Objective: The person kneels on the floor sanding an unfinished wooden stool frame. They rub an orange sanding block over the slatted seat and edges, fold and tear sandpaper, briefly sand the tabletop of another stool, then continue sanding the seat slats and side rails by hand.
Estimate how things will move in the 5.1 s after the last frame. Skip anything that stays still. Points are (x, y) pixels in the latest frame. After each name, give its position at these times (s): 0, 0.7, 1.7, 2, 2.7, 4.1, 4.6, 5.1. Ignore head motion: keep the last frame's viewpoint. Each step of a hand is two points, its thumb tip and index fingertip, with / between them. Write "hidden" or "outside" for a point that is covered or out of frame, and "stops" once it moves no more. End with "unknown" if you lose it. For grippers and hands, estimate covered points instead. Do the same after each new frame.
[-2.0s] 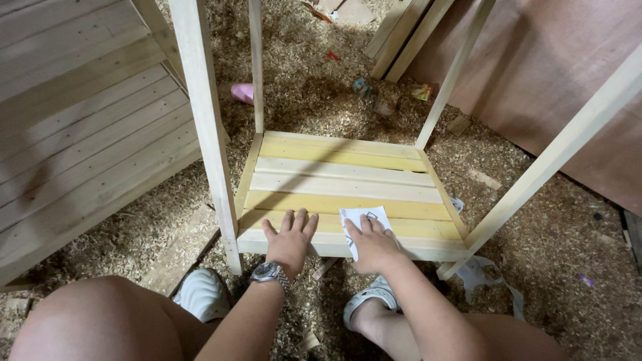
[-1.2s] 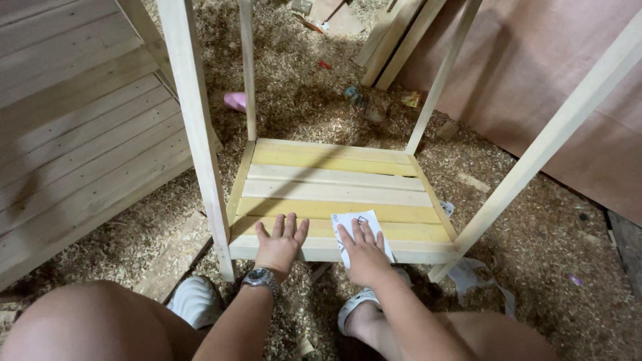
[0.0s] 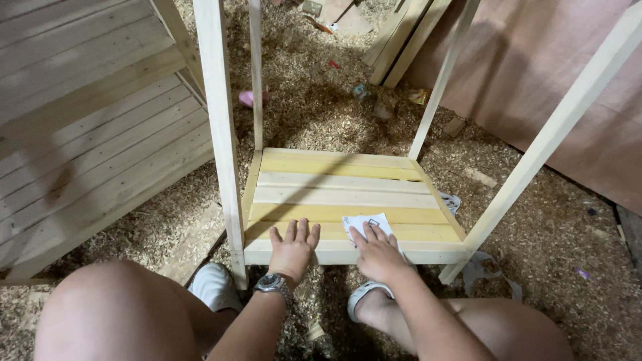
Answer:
white-backed sandpaper sheet: (369, 232) (365, 225) (414, 220) (416, 220) (385, 219) (370, 221) (356, 210) (382, 208)
left hand: (304, 248)/(315, 223) (309, 251)/(320, 212) (312, 265)/(319, 223) (310, 266)/(318, 223) (310, 266)/(318, 226) (297, 257)/(313, 234) (292, 240)/(303, 227) (299, 238)/(305, 231)
right hand: (364, 259)/(353, 228) (369, 258)/(353, 219) (401, 231)/(393, 214) (407, 233)/(396, 215) (386, 234)/(371, 214) (358, 240)/(360, 218) (354, 228)/(337, 206) (363, 213)/(360, 200)

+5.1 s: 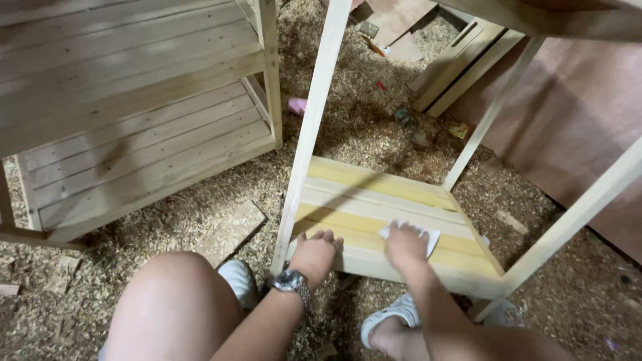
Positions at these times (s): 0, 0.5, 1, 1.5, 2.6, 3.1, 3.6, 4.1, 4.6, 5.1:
white-backed sandpaper sheet: (413, 238) (405, 236) (361, 214) (352, 228) (374, 224) (373, 233) (388, 238) (394, 238) (385, 239) (392, 249)
left hand: (330, 253)/(336, 246) (323, 271)/(335, 253) (328, 259)/(335, 249) (326, 258)/(334, 248) (323, 278)/(339, 242) (310, 264)/(320, 247) (308, 275)/(322, 248) (312, 275)/(325, 244) (312, 279)/(325, 248) (314, 269)/(326, 251)
right hand: (393, 239)/(391, 225) (378, 239)/(378, 236) (366, 223)/(356, 204) (346, 237)/(336, 230) (365, 235)/(352, 216) (365, 250)/(362, 227) (375, 248)/(374, 227) (382, 246)/(380, 226) (375, 248)/(374, 232) (387, 262)/(381, 249)

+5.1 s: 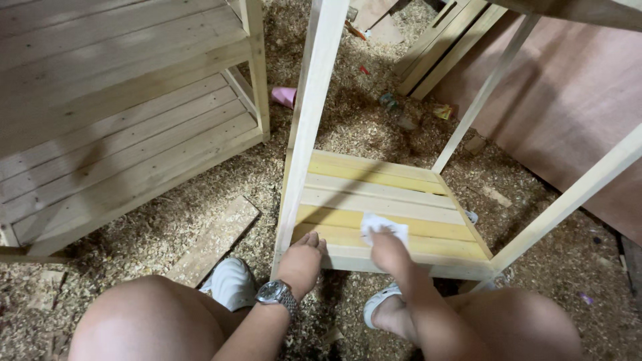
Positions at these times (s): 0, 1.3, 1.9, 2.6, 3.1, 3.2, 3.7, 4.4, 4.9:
white-backed sandpaper sheet: (384, 231) (359, 240) (356, 234) (329, 241) (323, 238) (341, 235) (338, 234) (317, 223) (325, 220)
left hand: (311, 257)/(321, 238) (291, 237)/(272, 236) (294, 225)/(281, 212) (295, 231)/(282, 221) (296, 236)/(282, 227) (296, 238)/(282, 233) (295, 247)/(279, 239) (294, 246)/(281, 237) (292, 252)/(279, 242)
right hand: (381, 244)/(373, 231) (348, 265)/(345, 230) (345, 255)/(339, 222) (330, 259)/(315, 226) (327, 260)/(304, 235) (339, 256)/(318, 230) (330, 249)/(314, 231) (318, 238)/(302, 230) (323, 239)/(305, 226)

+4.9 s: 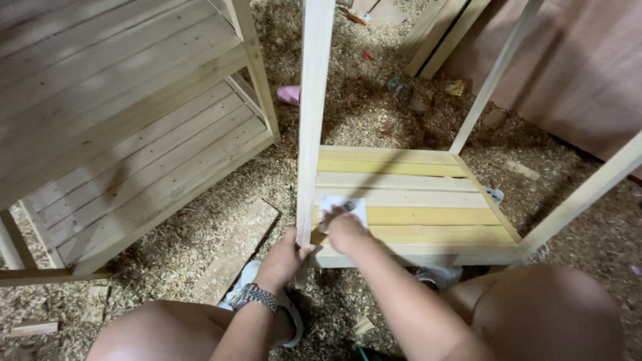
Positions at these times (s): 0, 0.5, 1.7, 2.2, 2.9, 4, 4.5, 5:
white-backed sandpaper sheet: (342, 213) (344, 218) (362, 232) (377, 230) (393, 235) (438, 234) (439, 241) (449, 241)
left hand: (312, 247)/(298, 238) (312, 244)/(300, 231) (313, 239)/(299, 231) (314, 239)/(299, 234) (314, 238)/(300, 233) (308, 233)/(297, 224) (300, 247)/(284, 231) (303, 243)/(283, 231)
right hand: (342, 231)/(323, 220) (342, 239)/(322, 228) (364, 252)/(342, 225) (370, 259)/(356, 226) (385, 257)/(379, 225) (425, 248)/(424, 220) (428, 261)/(425, 229) (428, 254)/(435, 224)

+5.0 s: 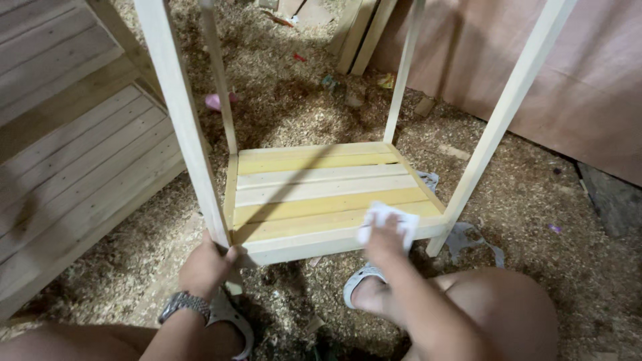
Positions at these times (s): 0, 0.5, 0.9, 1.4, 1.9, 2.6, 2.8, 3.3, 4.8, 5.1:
white-backed sandpaper sheet: (388, 227) (401, 225) (362, 231) (285, 248) (281, 250) (280, 247) (291, 248) (318, 247) (344, 230) (343, 231)
left hand: (238, 250)/(217, 240) (238, 248)/(218, 238) (238, 247)/(220, 236) (244, 247)/(227, 234) (247, 247)/(232, 236) (244, 242)/(233, 232) (245, 249)/(233, 237) (244, 250)/(233, 245) (251, 245)/(241, 246) (274, 265)/(278, 233)
right hand: (370, 242)/(375, 212) (381, 232)/(389, 206) (353, 252)/(349, 216) (286, 266)/(268, 232) (272, 271)/(269, 235) (291, 268)/(263, 236) (293, 275)/(271, 243) (322, 265)/(294, 238) (334, 253)/(323, 223) (336, 249)/(323, 221)

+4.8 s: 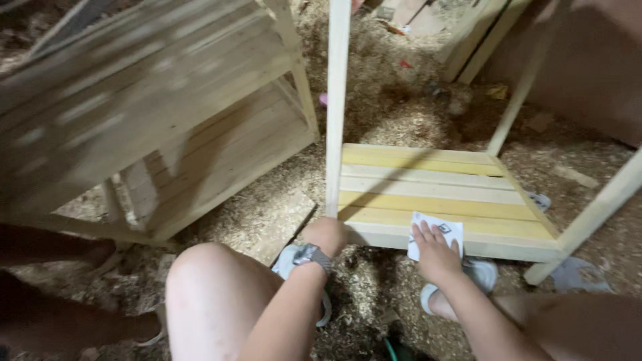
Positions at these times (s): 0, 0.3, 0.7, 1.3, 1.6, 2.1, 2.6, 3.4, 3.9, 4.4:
white-backed sandpaper sheet: (435, 237) (434, 237) (481, 245) (495, 253) (503, 254) (525, 259) (522, 252) (455, 231) (467, 230) (459, 231)
left hand: (344, 230)/(335, 230) (363, 253)/(370, 225) (362, 261)/(370, 221) (362, 259)/(376, 224) (363, 258)/(378, 220) (362, 261)/(376, 222) (368, 261)/(379, 220) (366, 254)/(377, 214) (356, 239)/(375, 210) (352, 242)/(376, 213)
right hand: (421, 257)/(414, 226) (424, 253)/(413, 223) (463, 263)/(459, 227) (467, 253)/(481, 233) (468, 256)/(489, 237) (484, 249)/(499, 233) (485, 244)/(499, 229) (452, 254)/(436, 220) (459, 252)/(447, 218) (448, 255)/(442, 221)

